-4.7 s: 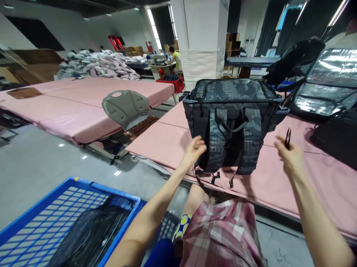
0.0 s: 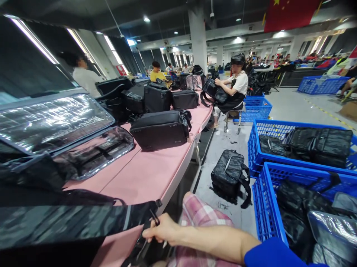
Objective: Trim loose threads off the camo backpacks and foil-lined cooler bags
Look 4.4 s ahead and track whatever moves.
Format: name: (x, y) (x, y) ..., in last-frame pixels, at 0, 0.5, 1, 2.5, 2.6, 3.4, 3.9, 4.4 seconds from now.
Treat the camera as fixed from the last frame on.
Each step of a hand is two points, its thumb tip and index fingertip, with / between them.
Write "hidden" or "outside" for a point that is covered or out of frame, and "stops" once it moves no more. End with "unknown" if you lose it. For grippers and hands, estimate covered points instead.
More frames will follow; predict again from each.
camo backpack: (61, 230) (89, 206) outside outside outside outside outside outside
black thread snips: (155, 218) (161, 222) (161, 200) hidden (147, 196) (98, 259) (134, 223) (134, 231)
right hand: (146, 235)/(154, 234) (147, 238)/(152, 224) (160, 208)/(158, 207) unknown

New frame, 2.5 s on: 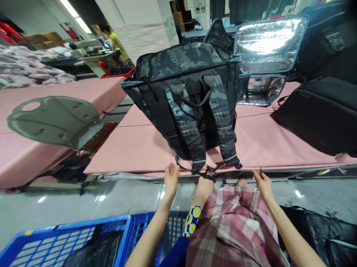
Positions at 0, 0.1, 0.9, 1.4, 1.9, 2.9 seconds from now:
black thread snips: hidden (258, 165) (226, 171) (256, 187) (249, 188) hidden

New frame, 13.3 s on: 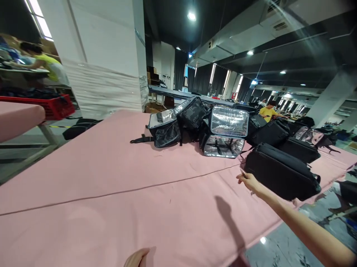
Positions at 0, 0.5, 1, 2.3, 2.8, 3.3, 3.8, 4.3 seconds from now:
foil-lined cooler bag: (225, 135) (229, 135) (243, 160) outside outside outside outside outside
right hand: (240, 178)/(241, 179) (205, 137)/(208, 139) (244, 166)/(243, 166) (244, 252)/(230, 244) (236, 255)/(230, 248) (224, 259)/(220, 250) (222, 259)/(216, 251) (222, 261)/(215, 250)

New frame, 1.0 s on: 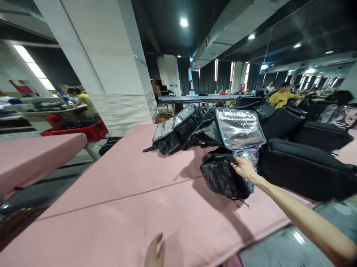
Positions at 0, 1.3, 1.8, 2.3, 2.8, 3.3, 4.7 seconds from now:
foil-lined cooler bag: (234, 157) outside outside stops
left hand: (161, 240)/(163, 238) (180, 265)/(185, 253) (187, 251)/(178, 261) (185, 254)/(179, 260) (186, 250)/(181, 256) stops
right hand: (232, 163)/(232, 163) (223, 248)/(210, 239) (210, 250)/(207, 243) (199, 253)/(197, 244) (198, 253)/(194, 245) (196, 254)/(193, 245) (206, 244)/(201, 242)

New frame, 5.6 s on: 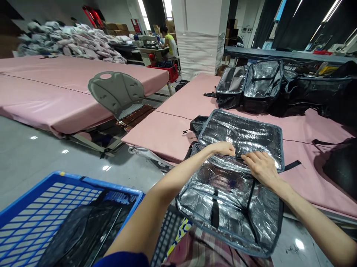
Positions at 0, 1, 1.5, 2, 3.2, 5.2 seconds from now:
foil-lined cooler bag: (233, 177) (233, 178) (233, 178) (233, 177) (234, 176) (240, 172)
left hand: (233, 156)/(228, 154) (234, 157)/(228, 155) (233, 157)/(227, 155) (233, 153)/(231, 157) (226, 161)/(223, 161) (179, 197)/(178, 193)
right hand: (247, 158)/(243, 157) (245, 160)/(244, 159) (248, 159)/(246, 158) (242, 158)/(240, 156) (246, 158)/(242, 154) (269, 233)/(271, 229)

